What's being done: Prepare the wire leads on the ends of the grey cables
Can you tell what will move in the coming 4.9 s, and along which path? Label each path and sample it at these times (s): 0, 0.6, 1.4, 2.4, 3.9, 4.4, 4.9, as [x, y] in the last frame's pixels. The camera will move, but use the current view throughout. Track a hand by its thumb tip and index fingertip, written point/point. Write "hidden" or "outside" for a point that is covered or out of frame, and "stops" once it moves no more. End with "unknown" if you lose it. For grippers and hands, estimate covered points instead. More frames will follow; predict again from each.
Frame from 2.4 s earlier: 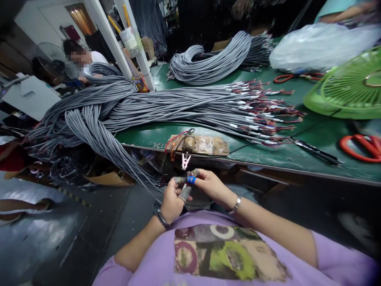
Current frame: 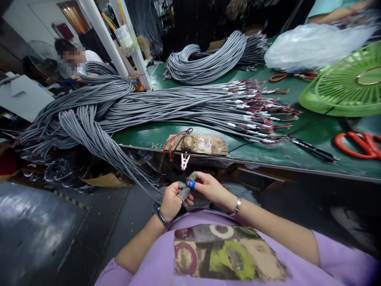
left hand: [192, 187]/[188, 191] [183, 183]/[182, 188] [185, 183]/[183, 190] [179, 182]/[179, 185] [183, 173]/[180, 178] [183, 178]/[180, 184] [180, 175]/[179, 181]
right hand: [186, 182]/[190, 184] [184, 179]/[186, 180] [183, 181]/[187, 182] [184, 182]/[189, 184] [186, 150]/[184, 160] [192, 150]/[183, 163] [189, 153]/[183, 162]

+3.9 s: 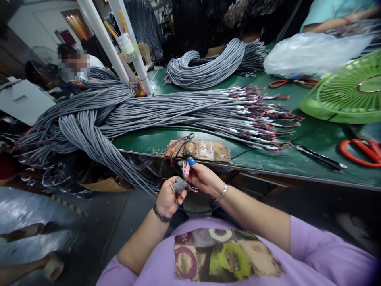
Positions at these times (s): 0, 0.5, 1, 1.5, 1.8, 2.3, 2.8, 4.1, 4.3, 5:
left hand: [185, 182]/[182, 186] [185, 186]/[182, 192] [182, 184]/[181, 189] [184, 182]/[183, 186] [182, 186]/[181, 193] [181, 183]/[180, 187] [181, 182]/[178, 186] [186, 189]/[185, 196] [194, 195]/[190, 201] [185, 181]/[183, 187]
right hand: [188, 157]/[186, 167] [194, 157]/[185, 170] [191, 161]/[185, 170] [188, 158]/[182, 166] [189, 160]/[182, 167] [188, 159]/[182, 167] [187, 161]/[182, 168] [189, 189]/[192, 189] [187, 192]/[192, 193] [189, 161]/[187, 172]

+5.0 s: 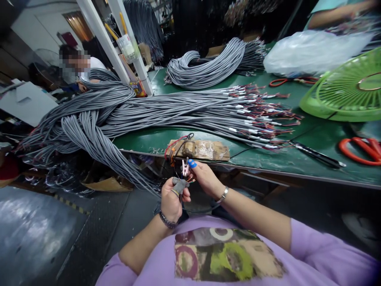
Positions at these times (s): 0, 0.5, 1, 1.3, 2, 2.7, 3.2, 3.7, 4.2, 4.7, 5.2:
left hand: [184, 180]/[183, 185] [186, 180]/[185, 186] [182, 185]/[182, 190] [187, 193]/[186, 198] [177, 182]/[178, 187] [182, 179]/[181, 185] [182, 186]/[183, 192] [189, 190]/[188, 196] [186, 181]/[186, 186] [189, 181]/[188, 186] [186, 184]/[185, 190]
right hand: [188, 160]/[186, 171] [189, 156]/[182, 164] [187, 186]/[190, 187] [183, 187]/[188, 189] [192, 163]/[186, 174] [189, 156]/[183, 166] [189, 176]/[187, 181] [187, 182]/[190, 186] [187, 163]/[186, 173] [189, 157]/[184, 167] [198, 165]/[189, 176]

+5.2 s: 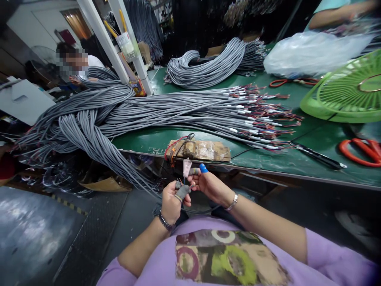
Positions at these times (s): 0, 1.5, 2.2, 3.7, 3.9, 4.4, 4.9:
left hand: [187, 185]/[186, 191] [179, 183]/[180, 187] [184, 181]/[183, 184] [183, 185]/[183, 188] [183, 183]/[183, 186] [189, 189]/[187, 193] [192, 193]/[188, 198]
right hand: [199, 166]/[190, 177] [196, 165]/[191, 176] [187, 156]/[182, 166] [188, 162]/[186, 169] [192, 160]/[188, 171] [185, 187]/[188, 185] [184, 190]/[190, 189]

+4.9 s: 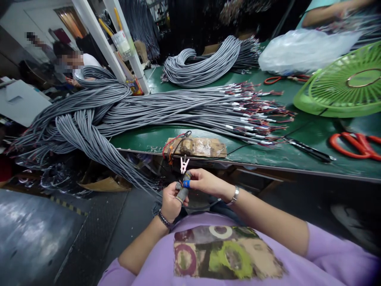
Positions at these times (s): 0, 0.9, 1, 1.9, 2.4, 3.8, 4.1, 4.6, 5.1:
left hand: [189, 189]/[185, 194] [189, 188]/[186, 193] [189, 189]/[186, 193] [185, 187]/[182, 193] [190, 191]/[187, 196] [184, 187]/[183, 191] [192, 193]/[189, 197] [182, 185]/[183, 190] [184, 179]/[185, 184]
right hand: [182, 186]/[188, 185] [186, 172]/[189, 175] [183, 181]/[188, 181] [185, 187]/[188, 187] [189, 172]/[192, 173] [187, 184]/[190, 186] [184, 189]/[190, 189] [183, 184]/[188, 185] [186, 157]/[182, 169]

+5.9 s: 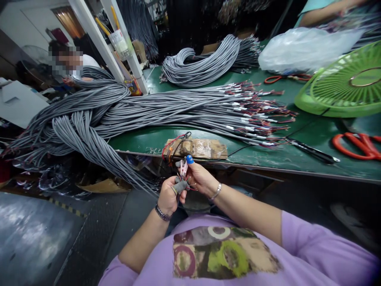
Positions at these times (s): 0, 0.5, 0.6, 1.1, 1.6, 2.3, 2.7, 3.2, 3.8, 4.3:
grey cable with coloured wire leads: [184, 180] [185, 186] [184, 187] [180, 181] [180, 180] [175, 176] [177, 175] [178, 178] [185, 193] [181, 186]
left hand: [186, 181]/[186, 187] [185, 186]/[185, 191] [184, 188]/[184, 192] [181, 183]/[182, 185] [182, 181]/[182, 184] [176, 179]/[175, 182] [179, 181]/[178, 181] [180, 184]/[179, 184] [194, 198]/[190, 201] [182, 187]/[181, 191]
right hand: [187, 154]/[181, 166] [191, 154]/[181, 165] [189, 156]/[181, 166] [187, 159]/[180, 168] [186, 156]/[181, 165] [187, 158]/[183, 168] [186, 156]/[180, 164] [188, 160]/[182, 172] [184, 194]/[190, 193] [187, 188]/[188, 187]

